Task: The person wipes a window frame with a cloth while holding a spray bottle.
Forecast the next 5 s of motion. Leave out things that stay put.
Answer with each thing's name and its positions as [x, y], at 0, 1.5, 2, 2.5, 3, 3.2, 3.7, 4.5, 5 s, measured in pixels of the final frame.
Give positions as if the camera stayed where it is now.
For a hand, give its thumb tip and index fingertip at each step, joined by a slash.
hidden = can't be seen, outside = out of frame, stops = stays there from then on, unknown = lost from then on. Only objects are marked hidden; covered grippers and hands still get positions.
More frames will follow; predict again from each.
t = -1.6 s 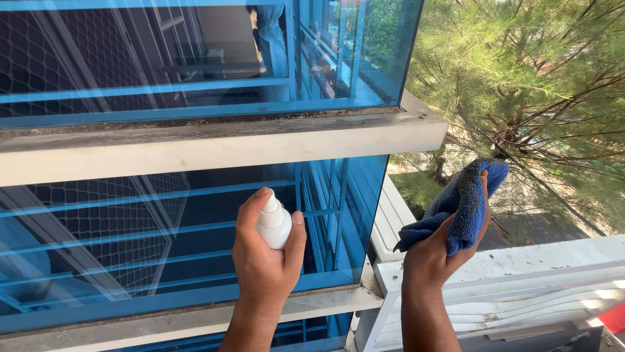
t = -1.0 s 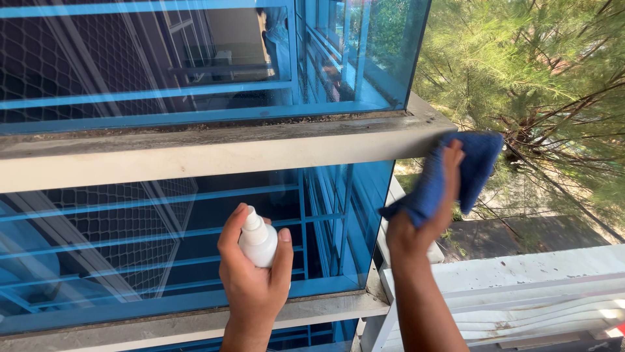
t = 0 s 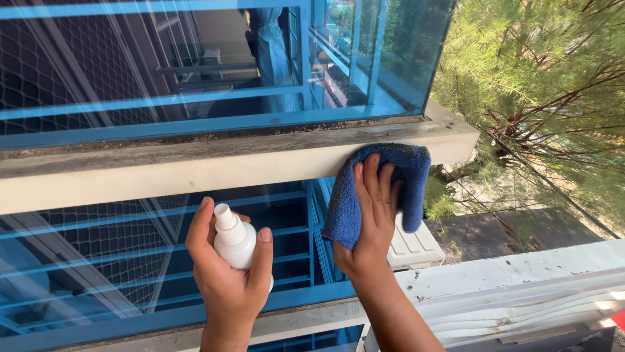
white spray bottle: [236, 244] [221, 247] [215, 249] [211, 254] [192, 251] [186, 253] [160, 258] [128, 261] [131, 254]
blue microfiber cloth: [376, 189] [461, 166] [425, 172] [440, 171] [400, 173] [453, 166] [315, 191] [425, 170] [301, 201]
left hand: [267, 233]/[211, 203] [252, 237]/[192, 206] [245, 238]/[181, 208] [235, 247]/[172, 217] [222, 249]/[166, 220] [212, 250]/[158, 218] [188, 252]/[128, 222] [156, 253]/[92, 224] [159, 250]/[99, 218]
right hand: [344, 214]/[359, 169] [421, 170]/[463, 136] [397, 177]/[418, 142] [401, 175]/[440, 139] [368, 193]/[389, 151] [413, 178]/[452, 140] [273, 228]/[295, 170] [381, 176]/[427, 145] [261, 252]/[279, 184]

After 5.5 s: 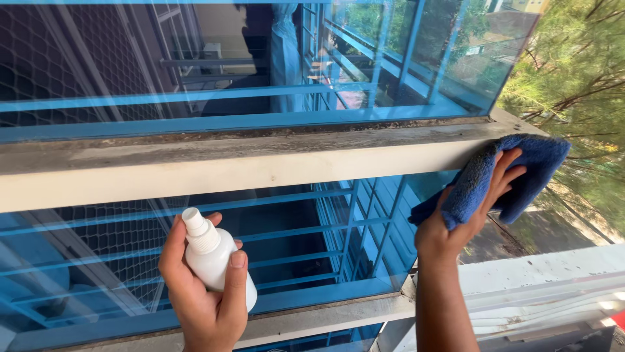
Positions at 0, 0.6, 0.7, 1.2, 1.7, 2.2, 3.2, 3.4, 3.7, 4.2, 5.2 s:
white spray bottle: [214, 258] [172, 273] [171, 275] [171, 274] [174, 277] [172, 279] [142, 288] [139, 287] [139, 286] [133, 294] [116, 298]
blue microfiber cloth: [498, 179] [312, 203] [321, 206] [524, 176] [380, 185] [371, 190] [304, 192] [375, 193] [494, 183] [253, 205] [405, 188]
left hand: [238, 253]/[186, 224] [200, 266]/[135, 234] [199, 265]/[131, 233] [196, 264]/[129, 233] [198, 267]/[135, 237] [196, 270]/[129, 240] [170, 276]/[93, 248] [167, 277]/[91, 247] [164, 276]/[93, 247] [158, 282]/[88, 251] [143, 285]/[75, 253]
right hand: [455, 183]/[499, 152] [277, 237]/[290, 183] [284, 238]/[293, 188] [486, 183]/[530, 151] [340, 203]/[369, 158] [320, 237]/[348, 173] [263, 232]/[273, 175] [327, 239]/[352, 178] [451, 189]/[500, 159] [218, 248]/[223, 184] [373, 203]/[395, 160]

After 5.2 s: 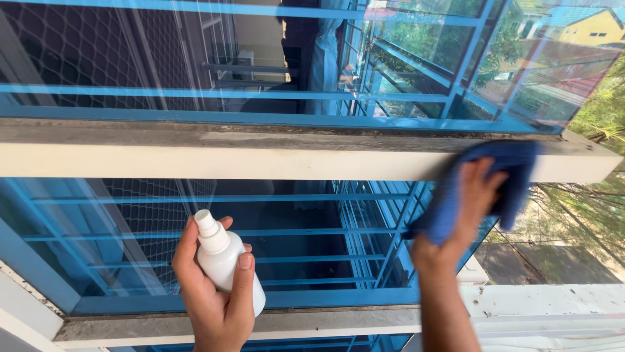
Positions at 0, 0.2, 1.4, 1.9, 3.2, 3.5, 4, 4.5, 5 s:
white spray bottle: [226, 262] [221, 261] [228, 244] [261, 235] [366, 232] [391, 231] [405, 232] [393, 232] [384, 232]
blue microfiber cloth: [478, 188] [388, 186] [361, 193] [416, 194] [439, 190] [509, 189] [614, 174] [478, 191] [600, 176]
left hand: [245, 254]/[197, 221] [241, 254]/[194, 221] [248, 239]/[201, 203] [279, 230]/[235, 195] [380, 227]/[340, 195] [403, 228]/[367, 195] [416, 228]/[382, 196] [405, 229]/[369, 198] [395, 228]/[360, 198]
right hand: [445, 200]/[470, 162] [350, 204]/[367, 163] [323, 224]/[339, 172] [369, 226]/[385, 176] [405, 219]/[415, 172] [464, 222]/[479, 172] [577, 188]/[599, 157] [439, 218]/[448, 175] [560, 188]/[576, 161]

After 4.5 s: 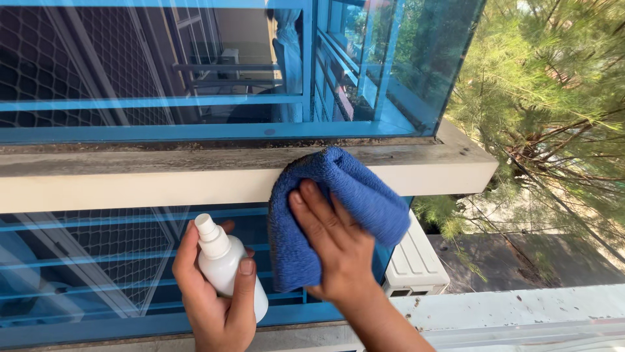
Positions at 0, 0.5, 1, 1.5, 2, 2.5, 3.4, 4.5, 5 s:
white spray bottle: [227, 266] [220, 265] [201, 267] [205, 271] [210, 274] [180, 290] [68, 347] outside outside
blue microfiber cloth: [332, 212] [481, 190] [399, 201] [362, 213] [476, 201] [423, 214] [390, 218] [360, 231] [359, 229]
left hand: [248, 260]/[197, 225] [239, 259]/[189, 225] [222, 261]/[171, 228] [226, 265]/[173, 234] [232, 270]/[174, 235] [209, 275]/[128, 239] [122, 317]/[11, 307] outside outside
right hand: [281, 248]/[295, 194] [439, 204]/[460, 171] [377, 200]/[397, 171] [322, 262]/[329, 203] [441, 220]/[480, 178] [392, 233]/[409, 188] [364, 237]/[385, 189] [339, 248]/[363, 196] [339, 242]/[358, 192]

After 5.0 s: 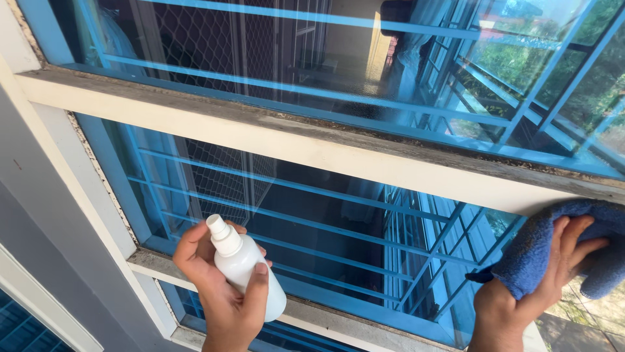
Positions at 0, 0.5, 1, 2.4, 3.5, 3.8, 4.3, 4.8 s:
white spray bottle: [242, 266] [257, 247] [227, 231] [203, 218] [156, 222] [135, 225] [100, 226] [119, 227]
blue microfiber cloth: [557, 247] [524, 241] [311, 175] [352, 185] [429, 211] [328, 183] [202, 138] [406, 206]
left hand: [262, 260]/[208, 223] [272, 247]/[236, 209] [242, 232]/[207, 194] [216, 218]/[187, 185] [169, 219]/[133, 189] [149, 220]/[112, 192] [114, 220]/[68, 193] [132, 219]/[92, 193]
right hand: [528, 253]/[562, 216] [483, 249]/[511, 214] [279, 206]/[282, 154] [309, 202]/[339, 162] [393, 219]/[444, 186] [289, 207]/[325, 161] [182, 173]/[157, 123] [359, 222]/[398, 182]

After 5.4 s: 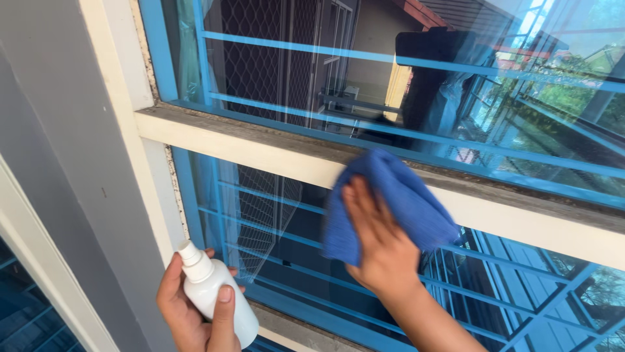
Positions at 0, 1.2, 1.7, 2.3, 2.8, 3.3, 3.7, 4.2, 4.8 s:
white spray bottle: [214, 292] [187, 256] [161, 263] [156, 270] [172, 265] [171, 264] [167, 265] [206, 277] [189, 294]
blue microfiber cloth: [386, 205] [417, 224] [268, 171] [441, 238] [350, 202] [326, 192] [500, 247] [441, 245] [348, 199]
left hand: [226, 283]/[178, 256] [201, 252]/[161, 218] [174, 257]/[131, 225] [170, 266]/[132, 232] [185, 260]/[150, 224] [184, 261]/[146, 224] [180, 260]/[144, 223] [219, 270]/[182, 233] [202, 286]/[154, 251]
right hand: [352, 246]/[352, 191] [363, 249]/[389, 205] [246, 208]/[229, 156] [395, 259]/[422, 212] [314, 223]/[314, 182] [299, 222]/[294, 177] [450, 254]/[482, 220] [396, 266]/[412, 221] [320, 229]/[313, 186]

